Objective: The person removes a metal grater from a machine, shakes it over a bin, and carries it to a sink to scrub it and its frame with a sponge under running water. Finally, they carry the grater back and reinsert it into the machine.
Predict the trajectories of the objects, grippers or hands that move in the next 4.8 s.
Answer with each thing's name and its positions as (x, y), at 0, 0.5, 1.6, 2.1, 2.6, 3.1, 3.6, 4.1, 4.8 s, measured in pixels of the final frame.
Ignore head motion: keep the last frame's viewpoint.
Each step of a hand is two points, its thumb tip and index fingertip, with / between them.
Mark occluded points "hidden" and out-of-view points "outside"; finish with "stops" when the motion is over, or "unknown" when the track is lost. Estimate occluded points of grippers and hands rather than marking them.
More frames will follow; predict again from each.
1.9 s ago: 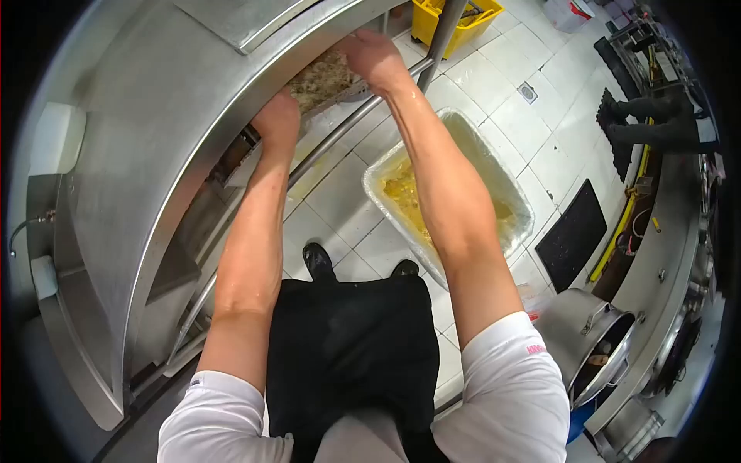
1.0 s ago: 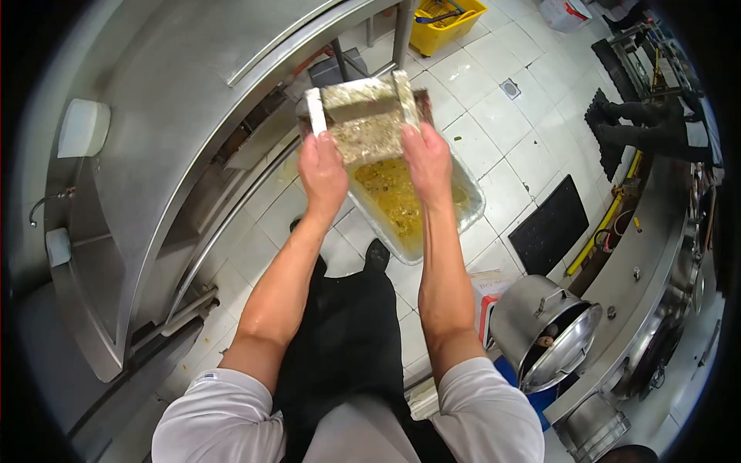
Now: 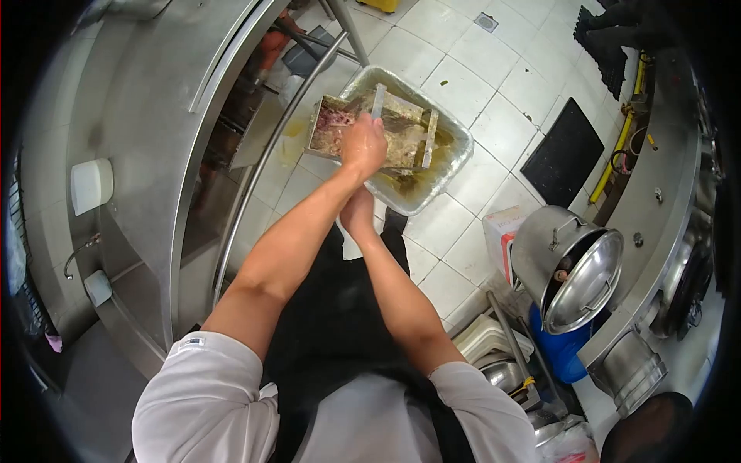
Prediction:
perforated metal strainer basket: (373, 134) (375, 133) (398, 130) (380, 126) (372, 129) (385, 143) (386, 146) stops
left hand: (380, 119)/(373, 128) (391, 128)/(386, 132) (385, 105)/(384, 100) (330, 115)/(327, 124) (330, 93)/(333, 103) (350, 113)/(337, 111) (352, 112)/(342, 114) (352, 121)/(338, 121) (348, 124)/(336, 119)
right hand: (339, 188)/(343, 176) (315, 135)/(319, 136) (405, 131)/(395, 127) (423, 131)/(411, 125) (429, 160)/(419, 147) (436, 163)/(430, 156) (433, 161)/(426, 157) (437, 165)/(429, 160) (441, 169)/(429, 161)

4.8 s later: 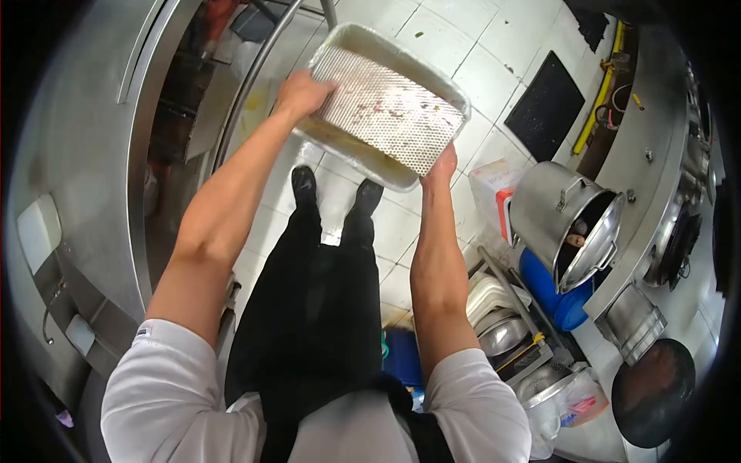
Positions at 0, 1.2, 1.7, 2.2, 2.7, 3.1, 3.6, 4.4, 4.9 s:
perforated metal strainer basket: (387, 110) (395, 107) (371, 132) (344, 146) (310, 146) (294, 163) (338, 142) (373, 122) (379, 119)
left hand: (333, 85)/(314, 80) (328, 85)/(315, 66) (309, 114)/(297, 97) (261, 129)/(277, 124) (276, 159)/(294, 148) (258, 166)/(276, 154) (271, 110)/(288, 105) (322, 112)/(307, 100) (332, 102)/(318, 90)
right hand: (448, 131)/(432, 122) (458, 153)/(443, 140) (441, 162)/(423, 152) (369, 151)/(367, 171) (269, 199)/(281, 202) (236, 252)/(245, 253) (368, 174)/(378, 140) (440, 130)/(425, 128) (447, 144)/(430, 138)

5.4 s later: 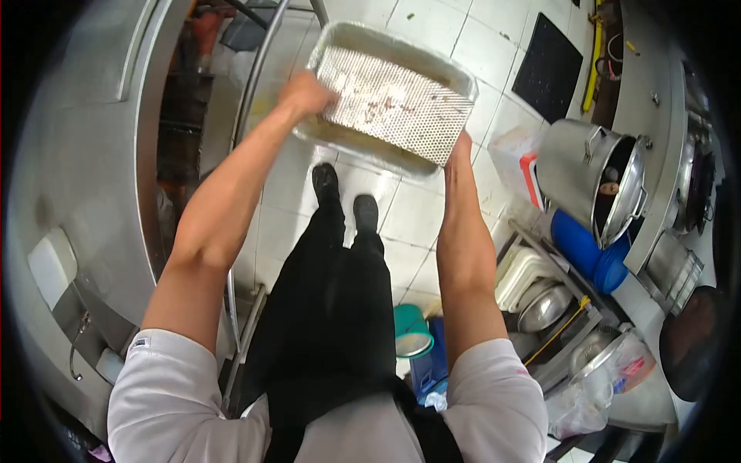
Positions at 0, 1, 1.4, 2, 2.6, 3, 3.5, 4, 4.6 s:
perforated metal strainer basket: (394, 104) (402, 108) (381, 132) outside (155, 446) (156, 361) (157, 331) (147, 332) (143, 329)
left hand: (336, 97)/(316, 90) (321, 104)/(302, 92) (307, 148)/(289, 135) (218, 424)/(190, 380) (181, 419)/(172, 409) (179, 379)/(184, 374) (174, 357)/(177, 356) (159, 349)/(165, 347) (149, 345)/(153, 344)
right hand: (461, 108)/(441, 109) (493, 111)/(464, 104) (486, 115)/(454, 113) unknown

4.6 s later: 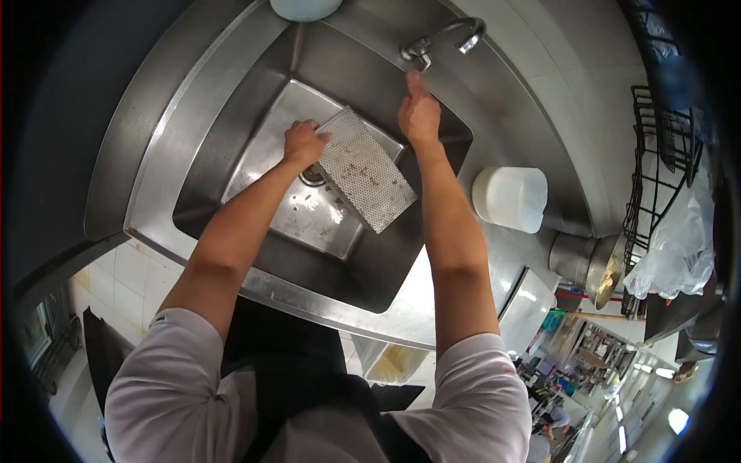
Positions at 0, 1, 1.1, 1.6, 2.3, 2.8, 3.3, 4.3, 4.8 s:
perforated metal strainer basket: (364, 169) (357, 169) (360, 167) (364, 160) (367, 154) (359, 154) (355, 159) (346, 155) (346, 134)
soapy green sponge: hidden hidden hidden hidden (484, 186) (390, 105) (373, 98) (342, 116) (365, 162)
left hand: (328, 135)/(316, 127) (348, 131)/(341, 111) (351, 136)/(344, 117) (351, 150)/(342, 143) (349, 150)/(347, 164) (336, 138)/(341, 145) (332, 130)/(340, 139) (336, 144)/(325, 130) (335, 122)/(325, 120)
right hand: (410, 95)/(410, 74) (363, 122)/(354, 114) (357, 127)/(349, 119) (525, 192)/(525, 183) (495, 205)/(490, 173) (367, 122)/(372, 103) (357, 109)/(364, 91) (341, 131)/(333, 109) (361, 185)/(353, 163)

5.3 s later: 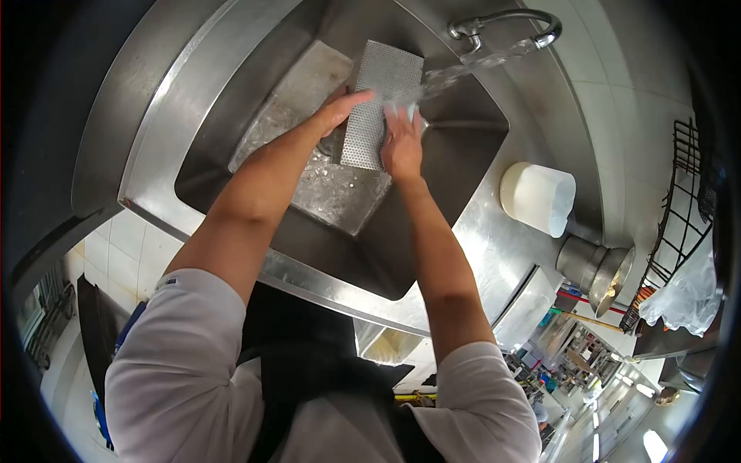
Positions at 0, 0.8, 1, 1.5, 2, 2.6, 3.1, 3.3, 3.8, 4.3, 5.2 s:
perforated metal strainer basket: (380, 104) (379, 111) (390, 112) (383, 125) (368, 155) (385, 112) (374, 101) (372, 93) (351, 89) (379, 121) (376, 107)
soapy green sponge: (401, 112) (394, 69) (413, 115) (398, 136) (402, 88) (390, 116) (392, 125) (399, 97) (378, 91) (371, 69) (414, 79)
left hand: (370, 92)/(364, 91) (366, 83)/(357, 84) (360, 85)/(364, 97) (377, 106)/(380, 110) (371, 132)/(371, 123) (377, 91)/(383, 101) (365, 88)/(370, 94) (365, 82)/(368, 89) (337, 84)/(348, 90) (364, 103)/(372, 107) (356, 85)/(369, 89)
right hand: (394, 132)/(389, 108) (372, 87)/(377, 64) (393, 132)/(397, 108) (390, 158)/(386, 134) (396, 102)/(391, 79) (381, 134)/(378, 114) (383, 142)/(380, 125) (390, 108)/(391, 90) (380, 110)/(383, 89) (365, 89)/(358, 70) (408, 99)/(413, 70)

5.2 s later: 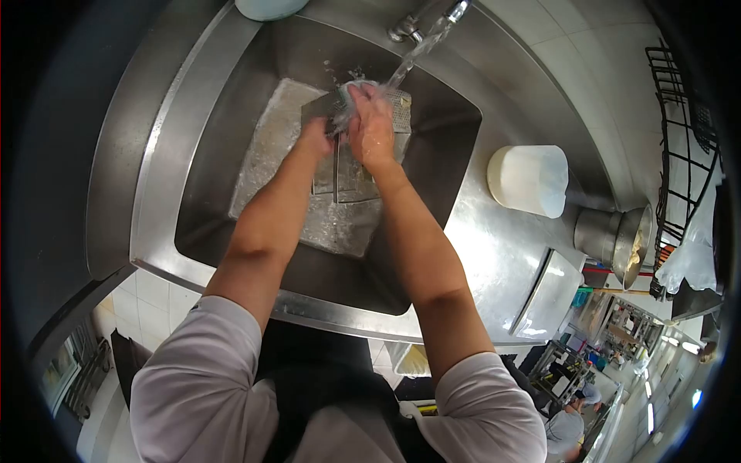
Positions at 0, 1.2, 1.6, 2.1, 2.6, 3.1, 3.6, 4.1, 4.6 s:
perforated metal strainer basket: (347, 130) (354, 133) (356, 127) (363, 124) (362, 137) (351, 130) (331, 125) (337, 130) (322, 131)
soapy green sponge: (359, 97) (391, 99) (391, 104) (472, 130) (465, 129) (459, 127) (359, 105) (324, 110) (335, 113)
left hand: (323, 114)/(337, 114) (327, 113)/(332, 124) (334, 105)/(332, 109) (347, 122)/(324, 127) (368, 130)/(373, 132) (319, 113)/(329, 113) (306, 110)/(313, 111) (285, 130)/(292, 131) (286, 129)/(290, 133)
right hand: (360, 117)/(354, 89) (377, 122)/(374, 104) (380, 128)/(375, 106) (484, 149)/(477, 128) (530, 180)/(525, 174) (475, 147)/(473, 120) (355, 127)/(357, 104) (322, 135)/(326, 107) (334, 137)/(339, 111)

